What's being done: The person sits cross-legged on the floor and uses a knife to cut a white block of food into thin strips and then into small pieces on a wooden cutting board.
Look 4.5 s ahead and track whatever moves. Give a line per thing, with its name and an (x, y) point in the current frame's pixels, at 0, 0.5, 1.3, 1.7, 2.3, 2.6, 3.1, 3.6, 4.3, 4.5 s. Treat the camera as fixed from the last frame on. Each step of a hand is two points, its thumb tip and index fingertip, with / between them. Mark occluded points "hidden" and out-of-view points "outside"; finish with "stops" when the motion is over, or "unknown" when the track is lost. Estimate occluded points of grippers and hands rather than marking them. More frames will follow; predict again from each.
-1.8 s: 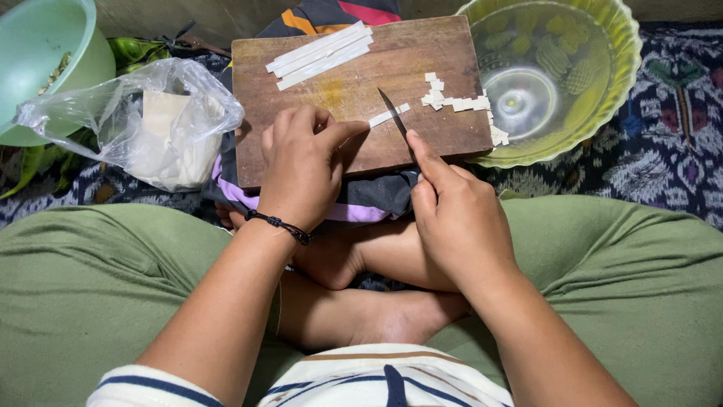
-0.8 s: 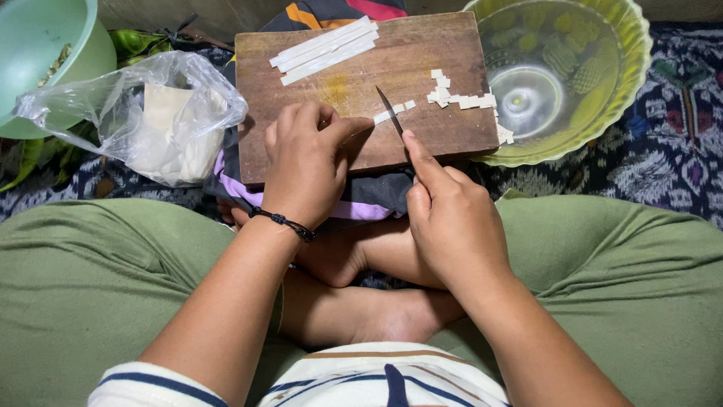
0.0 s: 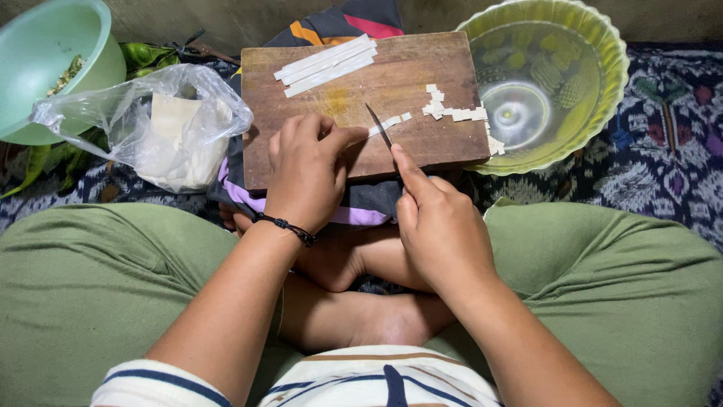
small kitchen knife: (382, 131) (378, 131) (371, 135) (372, 134) (366, 140) (390, 130) (391, 129) (383, 132) (375, 134) (374, 135)
thin white food strip: (374, 130) (361, 137) (359, 138) (359, 137) (358, 138) (370, 135) (373, 134) (367, 137) stops
left hand: (349, 157)/(362, 135) (340, 149)/(346, 125) (339, 149)/(347, 138) stops
right hand: (405, 197)/(393, 148) (402, 199)/(391, 147) (397, 203)/(384, 153) (397, 199)/(384, 150) (390, 204)/(378, 152) (414, 192)/(402, 144) (418, 194)/(405, 146) (409, 196)/(395, 150) (403, 198)/(388, 149) (401, 199)/(387, 152)

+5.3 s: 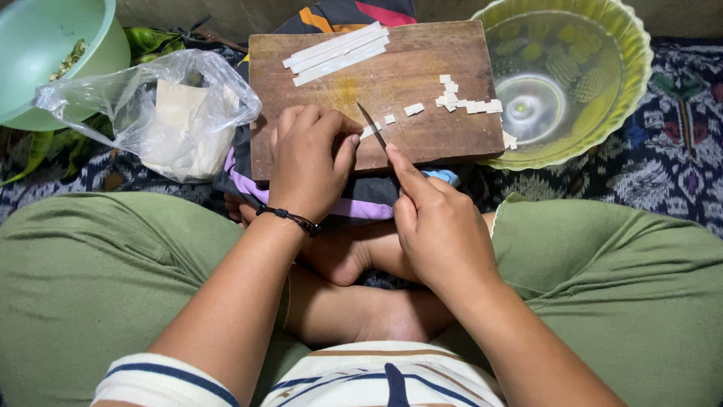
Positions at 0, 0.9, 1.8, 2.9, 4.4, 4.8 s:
small kitchen knife: (375, 130) (367, 134) (362, 138) (409, 116) (402, 122) (395, 127)
thin white food strip: (340, 66) (340, 66) (340, 66) (343, 69) (371, 148) (375, 143)
left hand: (356, 142)/(353, 133) (345, 134)/(336, 129) (345, 135)/(328, 114) (315, 100)/(301, 75) (332, 168)/(326, 161) (365, 157)/(367, 143)
right hand: (402, 196)/(390, 148) (393, 203)/(381, 152) (392, 208)/(379, 154) (432, 183)/(425, 129) (420, 201)/(410, 131) (416, 200)/(406, 141)

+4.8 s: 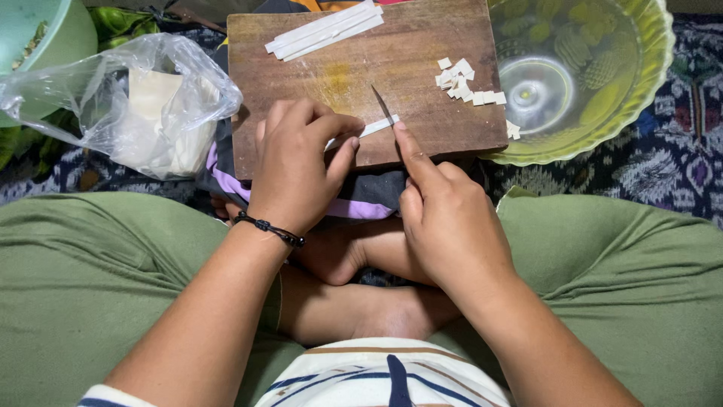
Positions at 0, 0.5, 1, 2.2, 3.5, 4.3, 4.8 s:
small kitchen knife: (386, 112) (386, 113) (377, 123) (371, 123) (362, 120) (352, 123) (353, 125)
thin white food strip: (365, 130) (364, 131) (359, 137) (358, 136) (356, 136) (351, 138) (357, 135)
left hand: (354, 145)/(357, 130) (353, 150)/(370, 130) (353, 151)/(371, 133) (344, 144)/(341, 137) (344, 146)/(341, 135) (344, 146)/(335, 133) (344, 143)/(335, 129)
right hand: (409, 190)/(398, 127) (409, 190)/(398, 129) (401, 201)/(390, 139) (396, 196)/(384, 136) (388, 194)/(373, 132) (380, 201)/(367, 140) (383, 202)/(368, 142)

